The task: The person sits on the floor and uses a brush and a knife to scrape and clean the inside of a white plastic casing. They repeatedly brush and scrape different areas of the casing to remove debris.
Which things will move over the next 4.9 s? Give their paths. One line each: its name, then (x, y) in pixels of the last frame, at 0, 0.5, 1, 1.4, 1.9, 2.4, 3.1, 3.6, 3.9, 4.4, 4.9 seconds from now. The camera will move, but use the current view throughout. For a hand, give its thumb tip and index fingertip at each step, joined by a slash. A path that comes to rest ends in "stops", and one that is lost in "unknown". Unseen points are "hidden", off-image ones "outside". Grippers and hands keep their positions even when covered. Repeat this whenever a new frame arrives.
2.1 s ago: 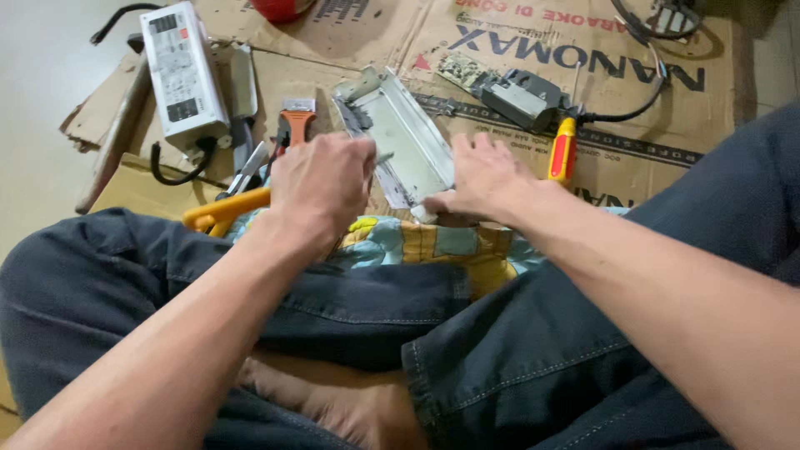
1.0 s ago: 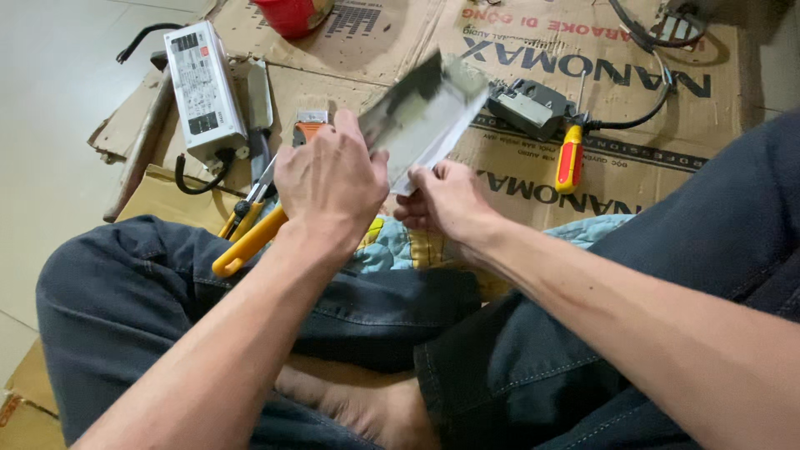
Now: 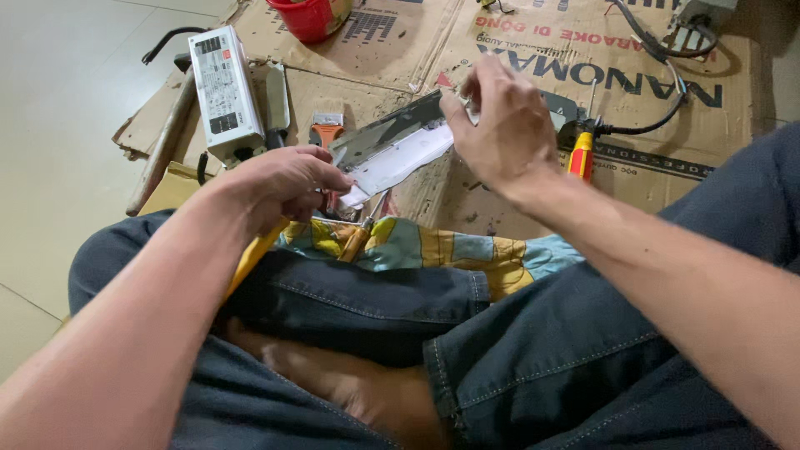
white rectangular casing: (394, 148) (441, 200) (444, 176) (434, 204) (433, 218) (437, 217) (436, 213) (434, 218) stops
knife with yellow-orange handle: (268, 235) (273, 202) (260, 208) (286, 192) (309, 178) (317, 172) (315, 163) (313, 169) (315, 167) (315, 164) (311, 156)
left hand: (351, 187)/(340, 173) (366, 203)/(381, 181) (401, 139)/(366, 135) (389, 144)/(383, 159) (377, 172)/(374, 174) (395, 167)/(391, 179) (399, 162)/(389, 177) (405, 162)/(397, 177) (397, 170)/(392, 181) (409, 158)/(398, 176) (409, 161)/(398, 172)
right hand: (454, 93)/(470, 99) (435, 188)/(448, 181) (454, 144)/(466, 152) (448, 189)/(450, 188) (437, 197)/(445, 192) (440, 194)/(450, 194) (443, 194)/(449, 194) (442, 191)/(451, 191) (442, 192)/(453, 192) (439, 194)/(450, 194) (436, 193)/(452, 193)

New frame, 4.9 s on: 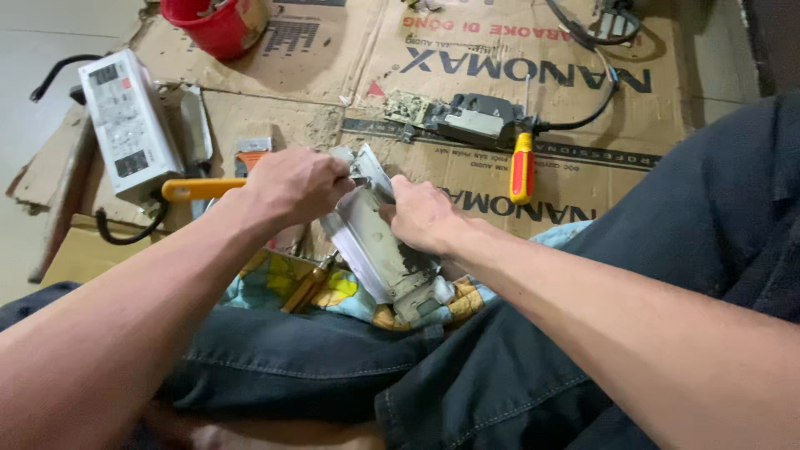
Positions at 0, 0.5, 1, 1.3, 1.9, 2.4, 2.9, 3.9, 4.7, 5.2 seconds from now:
knife with yellow-orange handle: (238, 188) (244, 196) (237, 199) (237, 184) (249, 174) (255, 205) (248, 196) (250, 200) (254, 216) (247, 201)
left hand: (348, 181)/(339, 192) (346, 187)/(338, 202) (342, 186)/(328, 201) (335, 189)/(327, 200) (332, 188)/(323, 191) (341, 185)/(337, 194) (342, 186)/(321, 191) (346, 200)/(328, 206) (346, 198)/(336, 211) (345, 190)/(333, 207)
right hand: (382, 209)/(400, 206) (381, 206)/(398, 203) (380, 209)/(394, 206) (384, 211)/(397, 205) (385, 211)/(392, 204) (379, 214)/(389, 209) (382, 213)/(392, 207) (367, 237)/(394, 213) stops

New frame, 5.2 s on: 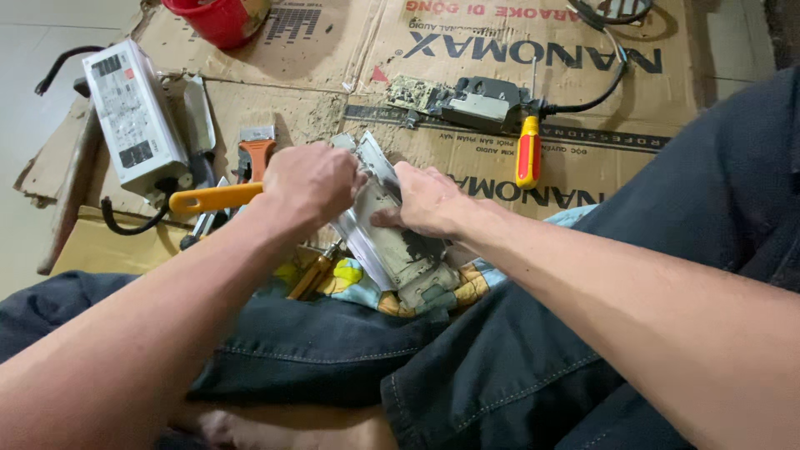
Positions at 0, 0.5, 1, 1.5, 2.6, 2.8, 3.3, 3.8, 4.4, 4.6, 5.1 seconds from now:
knife with yellow-orange handle: (251, 194) (272, 199) (271, 196) (257, 187) (257, 154) (260, 156) (288, 104) (275, 115) (253, 169) (253, 173) (260, 174)
left hand: (348, 180)/(337, 198) (355, 202)/(342, 204) (356, 194)/(349, 209) (346, 195)/(340, 210) (344, 170)/(341, 175) (343, 177)/(347, 180) (343, 165)/(354, 169) (336, 172)/(351, 169) (328, 175)/(337, 179) (334, 178)/(338, 179) (350, 185)/(333, 196)

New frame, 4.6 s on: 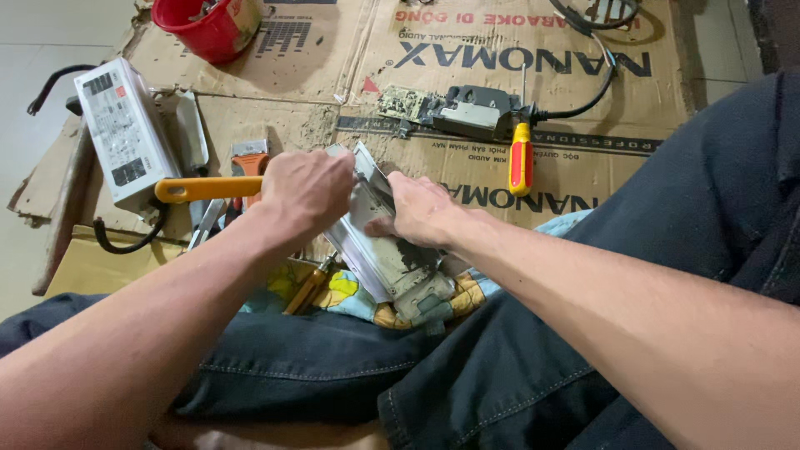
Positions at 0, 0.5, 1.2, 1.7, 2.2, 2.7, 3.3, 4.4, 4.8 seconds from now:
white rectangular casing: (380, 234) (383, 235) (386, 235) (387, 236) (388, 237) (359, 207) (363, 219) stops
knife with yellow-orange handle: (248, 186) (255, 187) (263, 199) (270, 190) (277, 215) (215, 271) (241, 242) (237, 234) (226, 221)
left hand: (329, 190)/(333, 190) (346, 196)/(329, 207) (351, 203)/(339, 214) (353, 196)/(346, 210) (370, 217)/(359, 222) (306, 211)/(312, 209) (319, 213)/(331, 229) (333, 200)/(324, 207) (311, 185)/(304, 186)
right hand: (363, 238)/(391, 213) (370, 237)/(397, 209) (368, 239)/(395, 210) (367, 239)/(395, 211) (372, 220)/(389, 207) (373, 224)/(378, 210) (384, 220)/(379, 197) (376, 228)/(377, 208) (381, 222)/(381, 203)

